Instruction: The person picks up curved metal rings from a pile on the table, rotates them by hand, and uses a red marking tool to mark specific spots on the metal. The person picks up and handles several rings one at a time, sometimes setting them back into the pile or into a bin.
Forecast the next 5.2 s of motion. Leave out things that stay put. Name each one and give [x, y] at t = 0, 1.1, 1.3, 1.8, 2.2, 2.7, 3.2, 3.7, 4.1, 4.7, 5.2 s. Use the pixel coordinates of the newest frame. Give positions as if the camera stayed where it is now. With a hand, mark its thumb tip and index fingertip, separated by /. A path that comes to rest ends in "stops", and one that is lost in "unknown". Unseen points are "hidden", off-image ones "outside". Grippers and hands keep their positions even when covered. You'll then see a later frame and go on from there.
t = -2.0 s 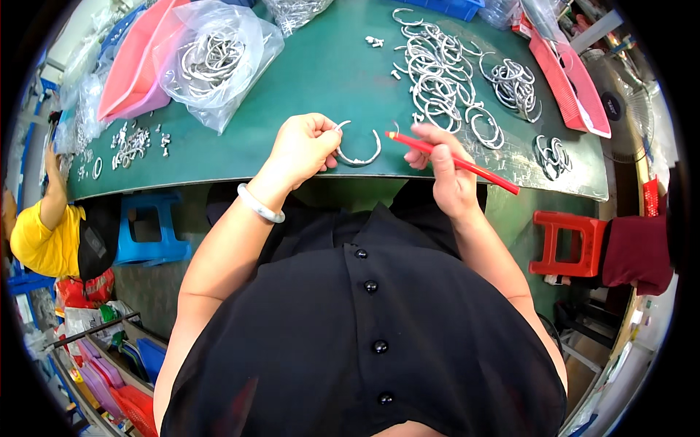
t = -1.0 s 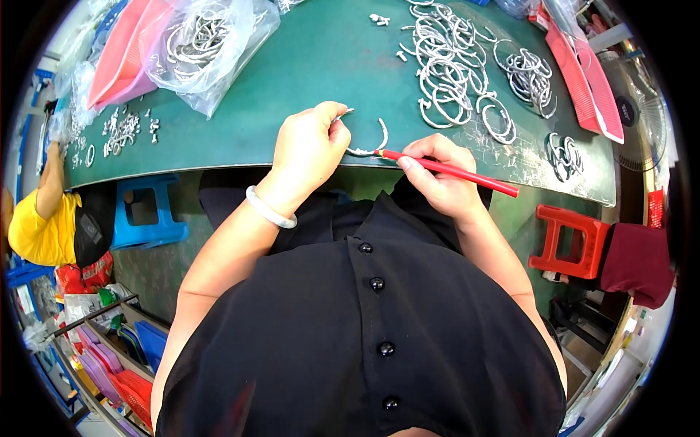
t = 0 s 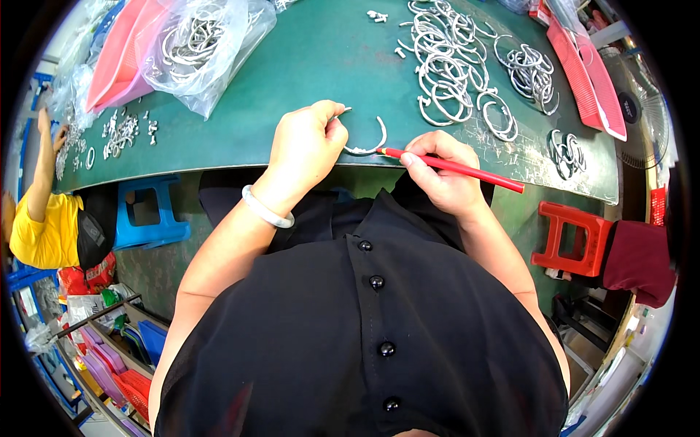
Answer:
red marking pencil: [451, 167] [465, 153] [456, 148] [460, 112] [432, 103] [427, 93] [423, 71] [462, 85] [478, 96] [469, 118] [568, 74]
curved silver metal ring: [363, 132] [360, 125] [367, 128] [357, 105] [340, 93] [333, 81] [339, 81] [348, 81] [370, 79] [390, 88] [539, 52]
left hand: [335, 120]/[339, 106] [332, 113]/[342, 100] [334, 115]/[346, 96] [299, 92]/[324, 82] [308, 79]/[329, 65] [304, 73]/[328, 54] [320, 76]/[348, 68] [305, 74]/[319, 52] [321, 82]/[333, 54] [355, 90]/[368, 65] [340, 109]/[347, 95]
right hand: [407, 157]/[412, 157] [431, 125]/[421, 112] [404, 126]/[408, 104] [393, 93]/[398, 70] [354, 84]/[365, 43] [340, 78]/[360, 31] [327, 46]/[347, 24] [379, 72]/[394, 33] [414, 79]/[426, 41] [425, 83]/[434, 56] [552, 56]/[558, 51]

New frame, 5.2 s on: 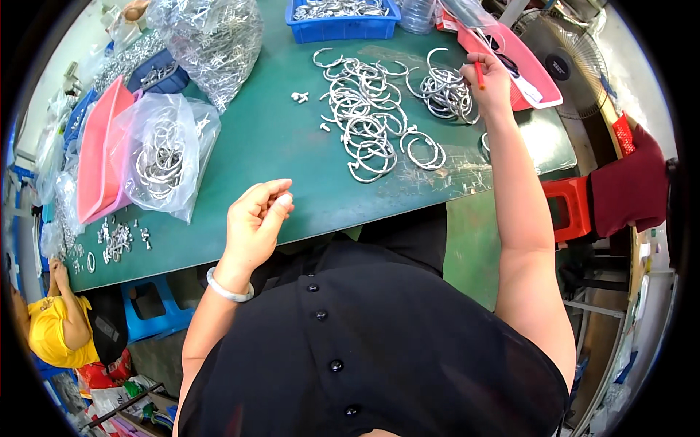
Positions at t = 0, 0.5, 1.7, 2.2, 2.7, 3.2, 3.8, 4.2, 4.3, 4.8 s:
red marking pencil: [479, 74] [478, 84] [434, 77] [426, 129] [411, 137] [352, 225] [375, 154] [366, 155] [366, 157] [399, 162]
curved silver metal ring: [446, 68] [440, 84] hidden hidden hidden hidden hidden hidden hidden hidden
curved silver metal ring: [419, 145] [419, 145] [419, 145] [420, 147] [411, 143] [301, 180] [296, 175] [295, 175] [295, 175] [301, 204]
left hand: [286, 198]/[289, 183] [283, 211]/[284, 198] [282, 217]/[283, 206] [282, 217]/[284, 206] [296, 213]/[304, 207] [288, 182]/[304, 186] [278, 180]/[293, 185] [275, 179]/[290, 185] [275, 179]/[290, 185] [288, 198]/[294, 208]
right hand: [459, 66]/[464, 57] [457, 59]/[468, 58] [439, 85]/[439, 74] [429, 139]/[436, 134] [407, 134]/[414, 129] [340, 204]/[332, 194] [339, 163]/[335, 166] [332, 168]/[335, 170] [331, 169]/[335, 171] [395, 130]/[363, 154]

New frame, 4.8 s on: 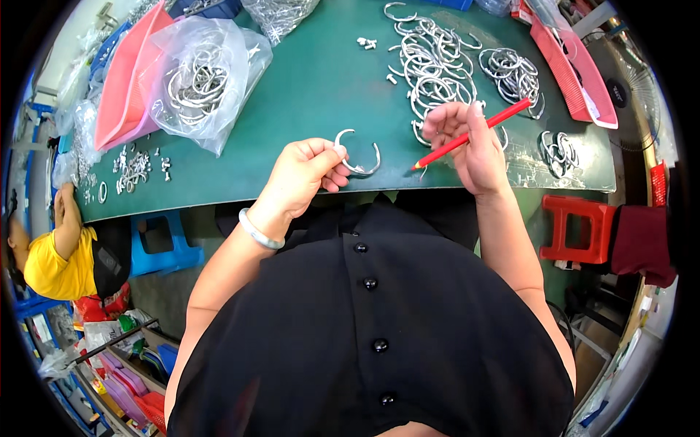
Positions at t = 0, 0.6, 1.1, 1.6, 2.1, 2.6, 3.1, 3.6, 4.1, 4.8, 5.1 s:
red marking pencil: [470, 135] [455, 156] [444, 170] [440, 173] [438, 176] [442, 175] [451, 158] [431, 176] [413, 189] [447, 158] [446, 145]
curved silver metal ring: [358, 153] [358, 153] [358, 153] [358, 153] [358, 153] [358, 154] [355, 149] [355, 146] [345, 148] [373, 139] [372, 133]
left hand: [341, 145]/[345, 157] [339, 146]/[346, 158] [339, 145]/[345, 157] [337, 144]/[345, 157] [339, 145]/[346, 157] [339, 146]/[346, 158] [334, 144]/[341, 158] [326, 139]/[343, 141] [322, 143]/[342, 131] [334, 145]/[343, 125] [335, 145]/[342, 128]
right hand: [474, 101]/[434, 116] [476, 128]/[425, 153] [409, 169]/[413, 162] [404, 173]/[410, 169] [404, 175]/[409, 171] [406, 174]/[414, 173] [431, 146]/[424, 155] [386, 158]/[392, 141] [372, 165]/[374, 149] [403, 144]/[404, 133] [403, 139]/[403, 129]

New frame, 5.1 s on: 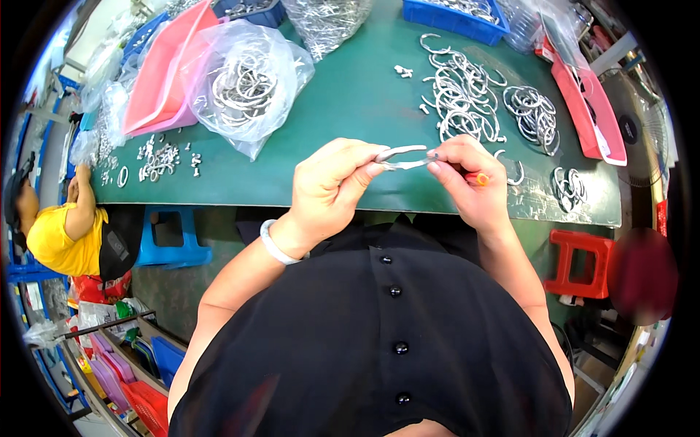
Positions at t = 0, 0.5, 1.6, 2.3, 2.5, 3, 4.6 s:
red marking pencil: [470, 175] [460, 143] [578, 115] [534, 151] [520, 143] [466, 135] [474, 159]
curved silver metal ring: [402, 157] [389, 142] [546, 109] hidden hidden hidden hidden
curved silver metal ring: [507, 168] [507, 168] [507, 168] [515, 160] [495, 156] [413, 160] [404, 164]
left hand: [374, 165]/[382, 150] [353, 137]/[373, 143] [352, 160]/[366, 160] [368, 176]/[378, 176] [388, 173]/[399, 172] [382, 160]/[396, 167] [370, 156]/[386, 144]
right hand: [433, 166]/[434, 157] [423, 143]/[419, 149] [560, 112]/[559, 117] [528, 159]/[531, 162] [506, 148]/[511, 155] [439, 146]/[447, 157] [429, 178]/[440, 164]

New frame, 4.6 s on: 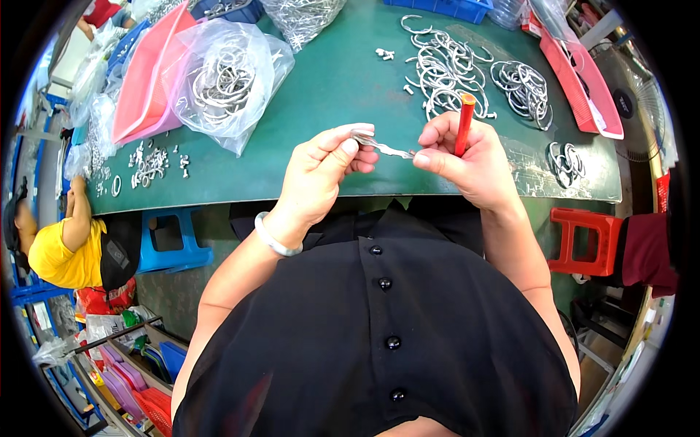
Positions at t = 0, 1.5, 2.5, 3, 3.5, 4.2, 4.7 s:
red marking pencil: [462, 135] [459, 133] [454, 133] [452, 131] [456, 135] [485, 132] [519, 135]
curved silver metal ring: [387, 146] [397, 138] [393, 139] [390, 138] [369, 136] [302, 130] hidden
left hand: [353, 141]/[369, 128] [364, 130]/[379, 135] [361, 130]/[373, 140] [360, 133]/[369, 141] [361, 130]/[371, 137] [320, 109]/[333, 113] [183, 72]/[184, 65]
right hand: [415, 158]/[426, 143] [429, 133]/[430, 143] [423, 133]/[426, 144] [421, 129]/[424, 144] [420, 136]/[416, 145] [455, 129]/[446, 138] [491, 125]/[483, 129]

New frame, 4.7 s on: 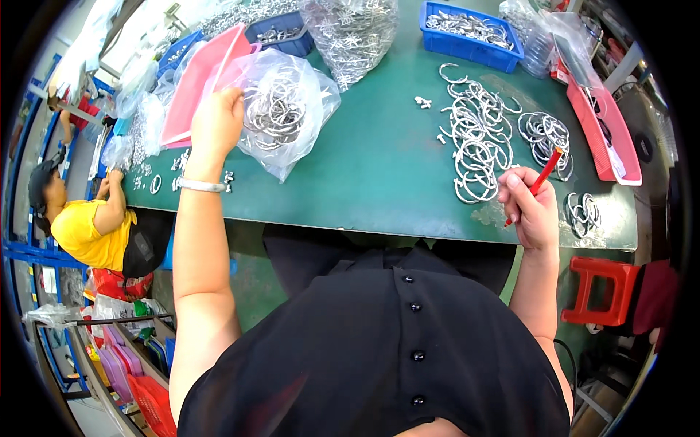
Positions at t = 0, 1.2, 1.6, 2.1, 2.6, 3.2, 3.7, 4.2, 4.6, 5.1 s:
red marking pencil: [535, 187] [533, 166] [525, 153] [521, 143] [516, 153] [523, 153] [524, 158] [555, 154] [491, 158] [473, 162]
curved silver metal ring: hidden [509, 160] [518, 168] [522, 167] [523, 182] [522, 182] [523, 190] [530, 184] [429, 168] [413, 165]
left hand: [238, 96]/[239, 89] [353, 145]/[346, 143] [364, 174]/[356, 170] [364, 188]/[358, 184] [367, 199]/[360, 194] [362, 204]/[356, 198] [363, 207]/[356, 201] [368, 208]/[363, 200] [402, 188]/[416, 180] [381, 169]/[397, 175]
right hand: [510, 177]/[503, 180] [521, 165]/[523, 164] [530, 164]/[531, 165] [530, 159]/[530, 157] [534, 166]/[530, 163] [533, 170]/[533, 168] [530, 176]/[533, 177] [536, 167]/[538, 170] [460, 153]/[454, 156] [445, 158]/[437, 165]

